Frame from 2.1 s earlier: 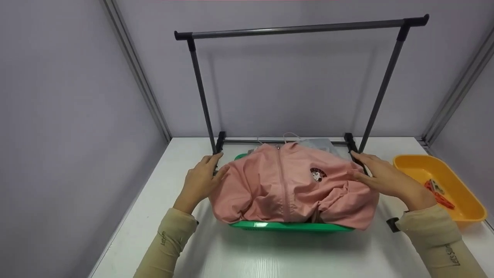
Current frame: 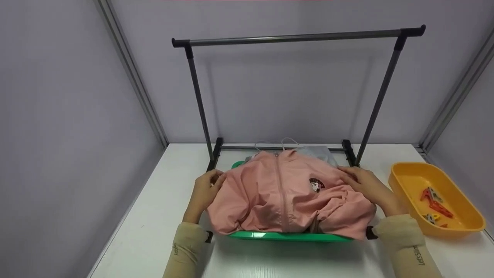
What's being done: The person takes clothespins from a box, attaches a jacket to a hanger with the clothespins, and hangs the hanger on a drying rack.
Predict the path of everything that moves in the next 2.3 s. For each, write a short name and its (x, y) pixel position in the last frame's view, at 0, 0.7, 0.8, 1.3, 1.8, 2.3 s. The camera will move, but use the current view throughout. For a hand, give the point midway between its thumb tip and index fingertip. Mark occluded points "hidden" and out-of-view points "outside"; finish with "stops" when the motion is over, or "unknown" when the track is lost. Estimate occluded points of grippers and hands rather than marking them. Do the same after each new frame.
right hand: (337, 171) (345, 172) (346, 172) (349, 173) stops

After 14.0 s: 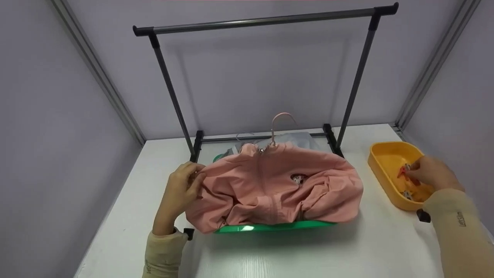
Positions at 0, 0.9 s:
red clothespin: (413, 178) (399, 157)
right hand: (407, 176) (395, 154)

